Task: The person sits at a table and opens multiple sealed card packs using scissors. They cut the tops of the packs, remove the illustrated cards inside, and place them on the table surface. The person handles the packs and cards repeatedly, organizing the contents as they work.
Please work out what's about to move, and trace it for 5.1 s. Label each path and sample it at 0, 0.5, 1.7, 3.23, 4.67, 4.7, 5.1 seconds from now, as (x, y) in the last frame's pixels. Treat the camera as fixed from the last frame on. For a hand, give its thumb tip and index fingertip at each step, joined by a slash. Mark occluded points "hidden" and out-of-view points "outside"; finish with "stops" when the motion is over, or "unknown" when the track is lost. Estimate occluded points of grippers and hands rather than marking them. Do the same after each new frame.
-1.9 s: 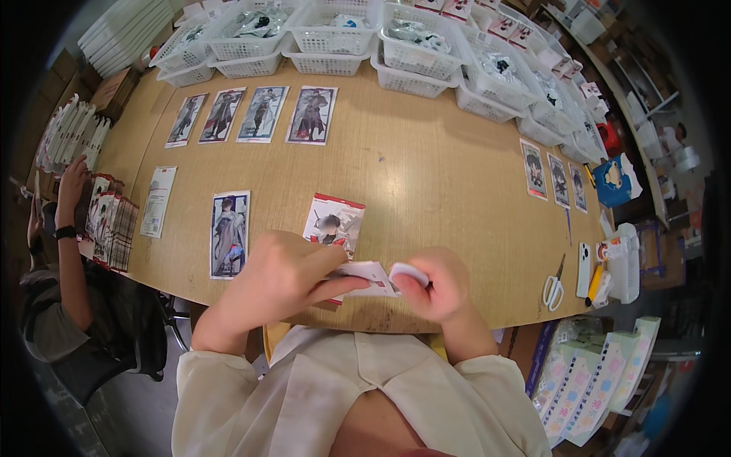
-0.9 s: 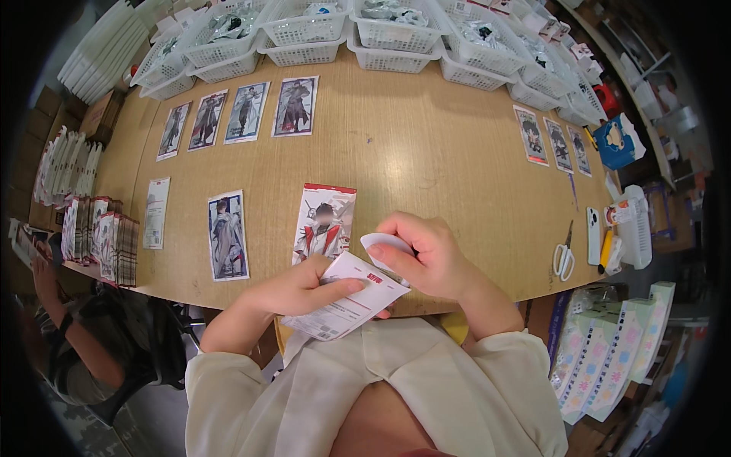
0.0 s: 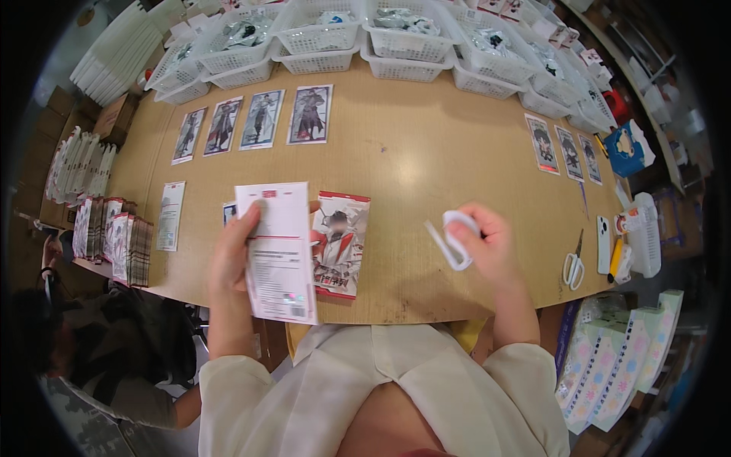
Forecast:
red and white card pack: (278, 251) (326, 245) (313, 235) (325, 254) (330, 283) (331, 283) (326, 290)
white plastic letter opener: (457, 238) (394, 257) (389, 266) (457, 229) hidden hidden hidden
left hand: (254, 204)/(291, 194) (358, 259)/(339, 187) (332, 241)/(289, 189) (351, 279)/(313, 214) (340, 330)/(359, 242) (340, 330)/(360, 242) (328, 334)/(362, 259)
right hand: (451, 225)/(452, 225) (387, 242)/(386, 240) (378, 255)/(379, 251) (444, 210)/(446, 215) (372, 276)/(370, 266) stops

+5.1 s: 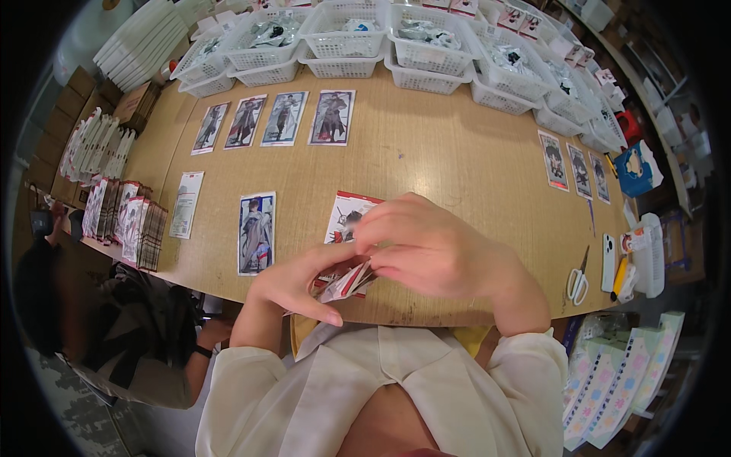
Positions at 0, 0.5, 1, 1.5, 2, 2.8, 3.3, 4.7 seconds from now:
red and white card pack: (340, 282) (336, 290) (374, 262) (367, 248) (390, 233) (408, 247) (470, 285) (504, 279)
Zhan Shen cartoon character card: hidden (376, 236) (401, 189) (383, 165) (421, 146) (459, 146) (539, 208) (599, 248)
left hand: (338, 326)/(376, 257) (311, 272)/(389, 278) (366, 280)/(377, 245) (368, 264)/(366, 236) (388, 269)/(387, 228) (394, 280)/(396, 239) (455, 307)/(469, 278) (500, 286)/(501, 258)
right hand: (387, 271)/(385, 264) (418, 221)/(409, 193) (420, 170)/(419, 136) (401, 180)/(399, 151) (444, 157)/(440, 128) (484, 155)/(485, 125) (556, 224)/(559, 202) (605, 260)/(612, 252)

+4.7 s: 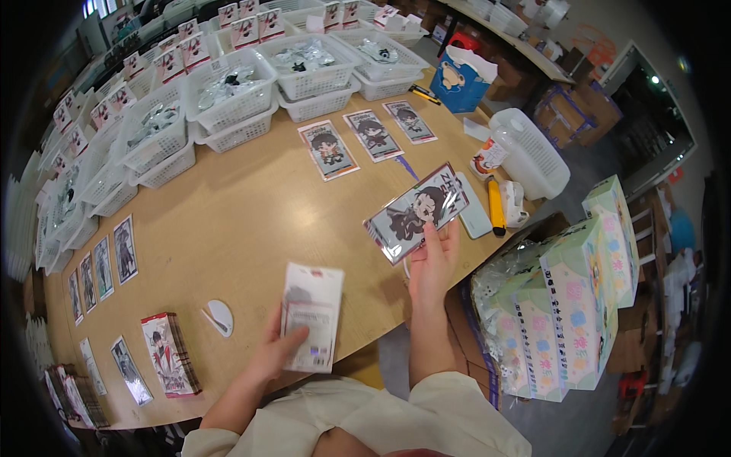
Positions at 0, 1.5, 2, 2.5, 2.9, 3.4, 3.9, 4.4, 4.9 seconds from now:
white plastic letter opener: (218, 318) (218, 318) (218, 318) (210, 323) (187, 340) (187, 340) (226, 309) stops
Zhan Shen cartoon character card: (417, 213) (292, 168) (274, 174) stops
red and white card pack: (168, 354) (168, 354) (168, 354) (172, 347) (162, 363) (162, 370) (160, 360) (154, 356) (150, 358)
left hand: (305, 329)/(298, 297) (205, 313)/(197, 292) (132, 350)/(119, 343) (192, 363)/(168, 344) (184, 388)/(168, 367) (170, 398)/(155, 348) (160, 369)/(157, 344) (154, 364)/(152, 347) (152, 363)/(151, 343)
right hand: (428, 223)/(443, 202) (310, 173)/(315, 168) (274, 195)/(267, 179) (223, 324)/(216, 309) (191, 350)/(164, 349) (190, 363)/(185, 354) (234, 310)/(238, 295) (238, 313)/(237, 297) (235, 321)/(233, 298)

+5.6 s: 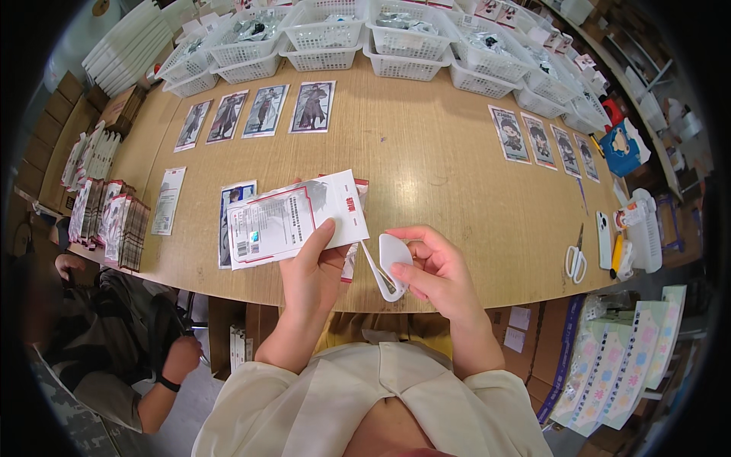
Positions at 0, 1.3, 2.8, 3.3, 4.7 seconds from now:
white plastic letter opener: (392, 265) (407, 276) (425, 260) (425, 261) (436, 245)
red and white card pack: (298, 221) (313, 224) (328, 245) (328, 257) (350, 281)
left hand: (328, 224)/(305, 186) (338, 231)/(327, 206) (365, 255)/(351, 226) (373, 262)/(360, 235) (402, 290)/(392, 263)
right hand: (396, 266)/(391, 236) (401, 263)/(400, 238) (426, 244)/(421, 229) (425, 243)/(418, 230) (438, 226)/(430, 213)

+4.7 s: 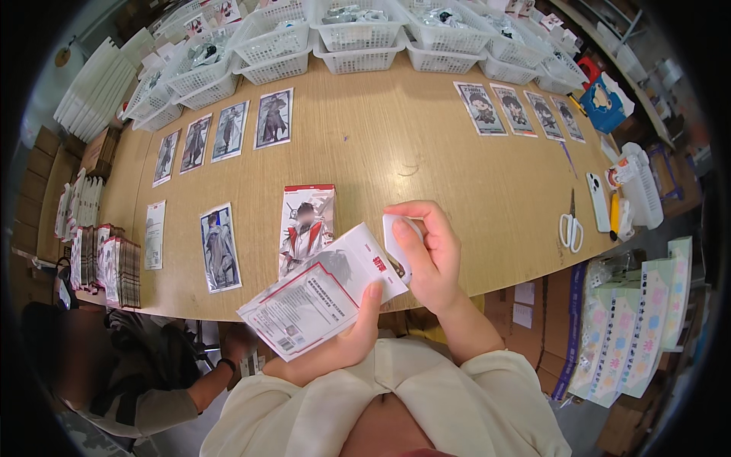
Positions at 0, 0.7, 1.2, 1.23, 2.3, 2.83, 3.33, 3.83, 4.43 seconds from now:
white plastic letter opener: (399, 244) (427, 213) (419, 197) (420, 198) (416, 221) (421, 223) (428, 228) (426, 235) (440, 254)
red and white card pack: (323, 291) (351, 240) (344, 241) (345, 242) (331, 252) (332, 261) (334, 264) (339, 267) (339, 273)
left hand: (379, 291)/(367, 265) (381, 308)/(361, 249) (372, 263)/(343, 188) (372, 263)/(343, 188) (345, 275)/(343, 201) (345, 284)/(347, 212) (345, 289)/(353, 217) (351, 290)/(354, 220) (358, 286)/(359, 225)
right hand: (400, 223)/(390, 211) (422, 196)/(413, 179) (415, 177)/(407, 163) (415, 178)/(407, 164) (409, 198)/(398, 185) (417, 201)/(404, 190) (425, 207)/(412, 195) (421, 216)/(410, 201) (433, 238)/(427, 218)

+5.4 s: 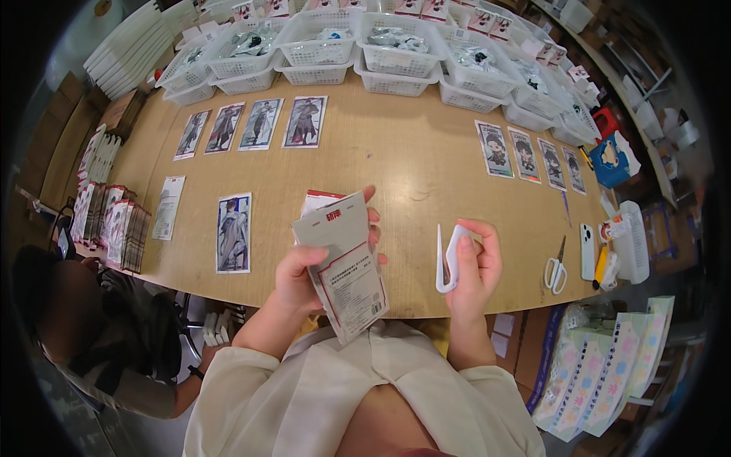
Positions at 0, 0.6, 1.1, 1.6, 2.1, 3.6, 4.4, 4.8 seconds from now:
white plastic letter opener: (455, 257) (387, 282) (393, 281) (436, 277) (437, 285) (467, 231) stops
red and white card pack: (343, 266) (322, 226) (326, 221) (346, 279) (367, 298) (358, 202) (341, 129) (337, 132)
left hand: (325, 256)/(369, 195) (364, 249)/(327, 183) (368, 251)/(327, 177) (354, 274)/(356, 234) (379, 309)/(391, 290) (386, 231)/(366, 147) (361, 160)/(338, 96) (358, 151)/(335, 105)
right hand: (462, 239)/(459, 224) (387, 266)/(379, 243) (385, 269)/(383, 244) (426, 268)/(425, 247) (425, 277)/(419, 260) (362, 266)/(406, 161) (390, 153)/(386, 132) (380, 152)/(376, 127)

